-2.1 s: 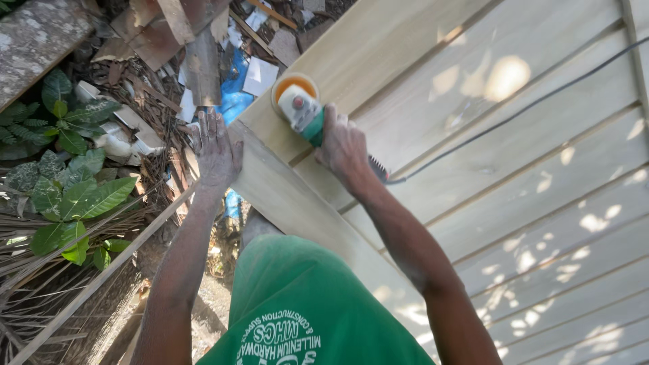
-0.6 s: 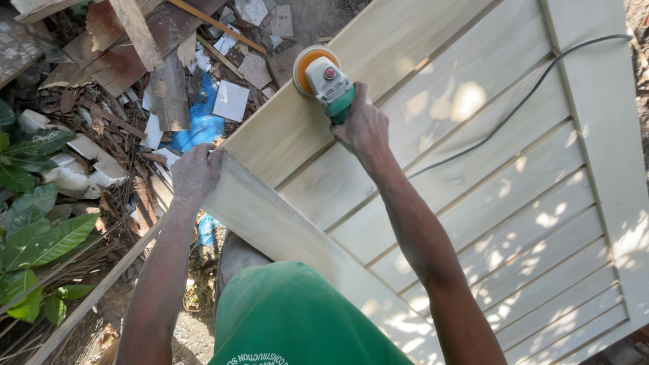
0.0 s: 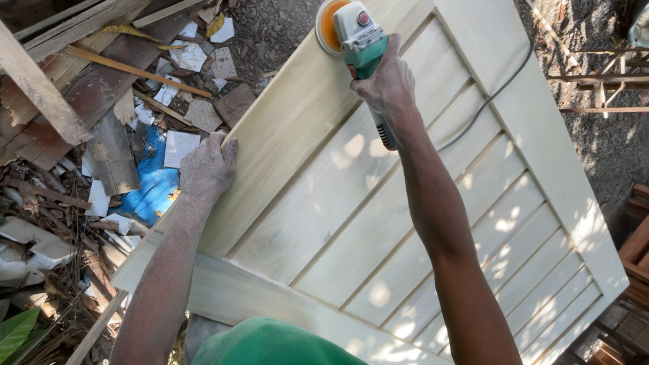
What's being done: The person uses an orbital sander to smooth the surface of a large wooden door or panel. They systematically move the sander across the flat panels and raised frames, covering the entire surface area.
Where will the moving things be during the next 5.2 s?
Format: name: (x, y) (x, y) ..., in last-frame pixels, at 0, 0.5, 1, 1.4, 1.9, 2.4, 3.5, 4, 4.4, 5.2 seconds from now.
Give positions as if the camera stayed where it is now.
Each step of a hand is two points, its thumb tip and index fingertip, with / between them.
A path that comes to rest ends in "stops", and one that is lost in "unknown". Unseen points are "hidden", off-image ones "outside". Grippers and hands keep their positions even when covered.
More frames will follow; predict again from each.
green and white sander with orange disc: (363, 51) (429, 43) (294, 133) (360, 331) outside outside (252, 351) (253, 350) (169, 309) (164, 302)
black power cord: (497, 93) (497, 93) (497, 93) (497, 93) (344, 262) (268, 235) (317, 351) (316, 351) (258, 302) (255, 299)
left hand: (234, 141)/(223, 140) (258, 113)/(247, 116) (250, 192)/(225, 158) (229, 288)/(202, 263) (387, 317)/(391, 301) (310, 220)/(306, 222) outside outside outside/(193, 354) outside/(168, 336)
right hand: (358, 85)/(385, 49) (419, 17)/(431, 11) (300, 163)/(318, 130) (338, 362)/(369, 306) outside outside outside/(266, 343) (243, 357)/(272, 337) (161, 319)/(191, 293) (166, 311)/(186, 298)

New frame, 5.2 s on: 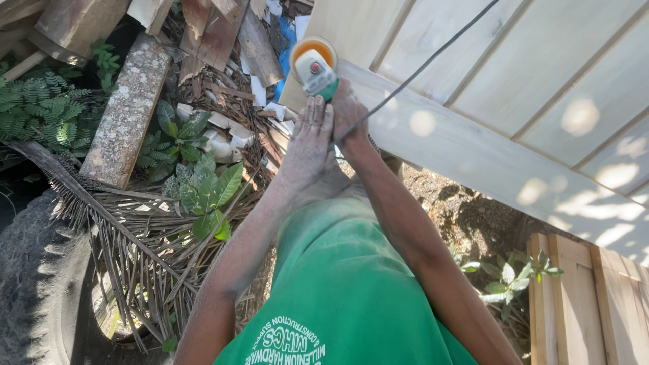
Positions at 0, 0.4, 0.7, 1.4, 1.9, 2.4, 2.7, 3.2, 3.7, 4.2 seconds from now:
green and white sander with orange disc: (320, 81) (348, 92) (394, 113) (486, 160) (484, 156) (363, 107) (323, 89) (317, 93) (316, 102) (383, 139)
black power cord: (406, 83) (430, 97) (489, 115) (613, 173) (618, 176) (459, 118) (413, 101) (411, 97) (467, 65) (569, 77)
left hand: (333, 151)/(329, 107) (348, 161)/(350, 118) (381, 179)/(394, 139) (463, 213)/(486, 183) (461, 209)/(482, 182) (352, 167)/(364, 132) (318, 148)/(324, 113) (319, 152)/(320, 120) (322, 162)/(321, 131) (376, 200)/(384, 172)
right hand: (324, 96)/(338, 85) (347, 110)/(364, 99) (390, 130)/(410, 120) (467, 171)/(488, 167) (466, 173)/(487, 167) (359, 130)/(373, 117) (325, 109)/(337, 97) (323, 114)/(334, 99) (321, 124)/(332, 110) (381, 155)/(394, 147)

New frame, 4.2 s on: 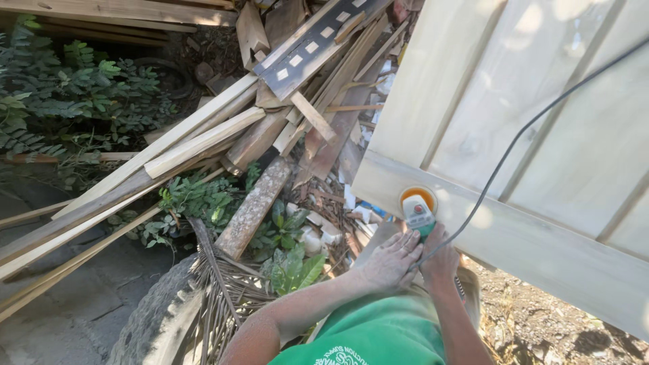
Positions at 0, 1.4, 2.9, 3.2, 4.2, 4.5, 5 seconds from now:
green and white sander with orange disc: (420, 217) (519, 266) (363, 192) (370, 193) (381, 200) (428, 223) (512, 271)
black power cord: (512, 144) (575, 263) (417, 186) (433, 194) (440, 195) (480, 207) (554, 241)
left hand: (411, 271)/(418, 244) (497, 319)/(523, 298) (364, 234)/(371, 208) (371, 238)/(376, 211) (378, 244)/(389, 218) (419, 275)/(436, 250) (492, 323)/(522, 308)
right hand: (422, 234)/(435, 228) (502, 276)/(531, 279) (368, 207)/(379, 195) (375, 207)/(385, 196) (383, 215)/(395, 205) (430, 245)/(446, 230) (505, 289)/(533, 281)

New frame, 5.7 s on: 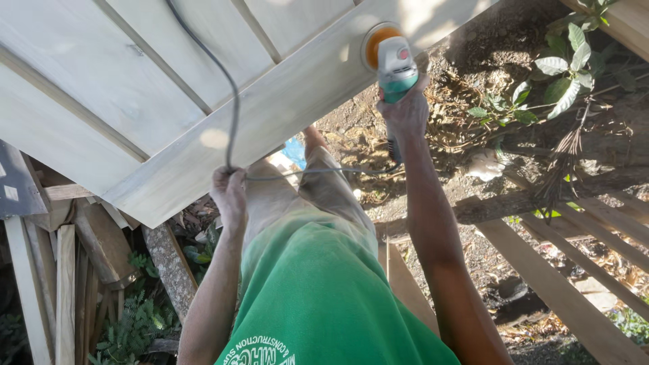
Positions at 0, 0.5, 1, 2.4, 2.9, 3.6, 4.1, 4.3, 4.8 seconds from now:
green and white sander with orange disc: (398, 79) (272, 127) (289, 108) (309, 96) outside outside outside outside (344, 88)
black power cord: (234, 127) (150, 129) (165, 109) (235, 80) (242, 77) (405, 28) (402, 44) (399, 42) (316, 87)
left hand: (240, 169)/(238, 165) (186, 172)/(154, 153) (253, 155)/(244, 139) (323, 111)/(326, 101) (290, 92)/(265, 80) (440, 56)/(436, 48) (435, 57)/(431, 53) (449, 63)/(427, 68) (365, 104)/(350, 123)
right hand: (383, 97)/(419, 73) (279, 148)/(292, 121) (296, 130)/(310, 104) (323, 116)/(333, 92) (437, 13)/outside outside outside (464, 27)/outside (362, 105)/(365, 76)

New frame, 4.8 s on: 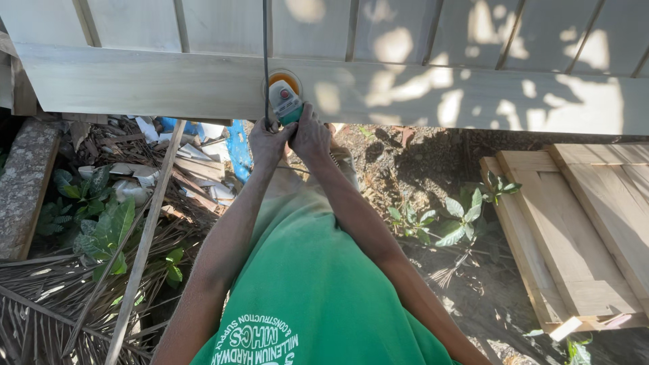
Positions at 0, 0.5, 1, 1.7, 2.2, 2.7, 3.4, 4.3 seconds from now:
green and white sander with orange disc: (287, 104) (363, 111) (468, 112) (552, 120) (469, 113) (552, 115) (477, 103) (539, 106)
black power cord: (267, 86) (348, 80) (447, 71) (523, 88) (458, 73) (530, 81) (397, 72) (475, 25)
left hand: (295, 126)/(275, 132) (369, 135)/(351, 133) (472, 129)/(464, 114) (556, 143)/(526, 129) (473, 135)/(454, 137) (547, 134)/(528, 128) (382, 111)/(385, 83) (477, 111)/(493, 88)
right hand: (293, 126)/(307, 107) (358, 129)/(378, 118) (454, 131)/(480, 120) (535, 132)/(561, 128) (470, 133)/(489, 119) (531, 132)/(560, 125) (468, 116)/(492, 111) (531, 118)/(552, 117)

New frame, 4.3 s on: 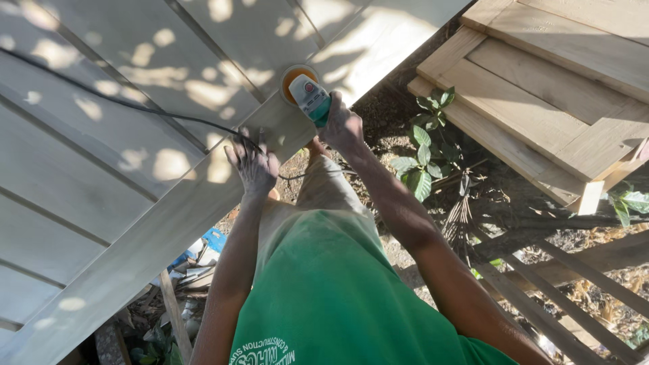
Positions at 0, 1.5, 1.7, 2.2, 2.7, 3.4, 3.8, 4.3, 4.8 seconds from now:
green and white sander with orange disc: (312, 100) outside outside (301, 121) (198, 221) (207, 220) (228, 192) (343, 88) outside
black power cord: (182, 118) (324, 67) (293, 86) (235, 156) (167, 209) (185, 191) (183, 182) (276, 92) (345, 52)
left hand: (269, 151)/(260, 127) (373, 79)/(381, 70) (343, 107)/(349, 98) (266, 179)/(269, 173) (205, 237)/(211, 232) (221, 228)/(225, 231) (241, 202)/(242, 203) (347, 104)/(338, 109) (385, 58)/(385, 58)
right hand: (318, 113)/(332, 97) outside (461, 3)/outside (310, 139)/(318, 112) (219, 229)/(206, 205) (228, 230)/(222, 208) (241, 203)/(242, 188) (349, 103)/(363, 87) (478, 5)/outside

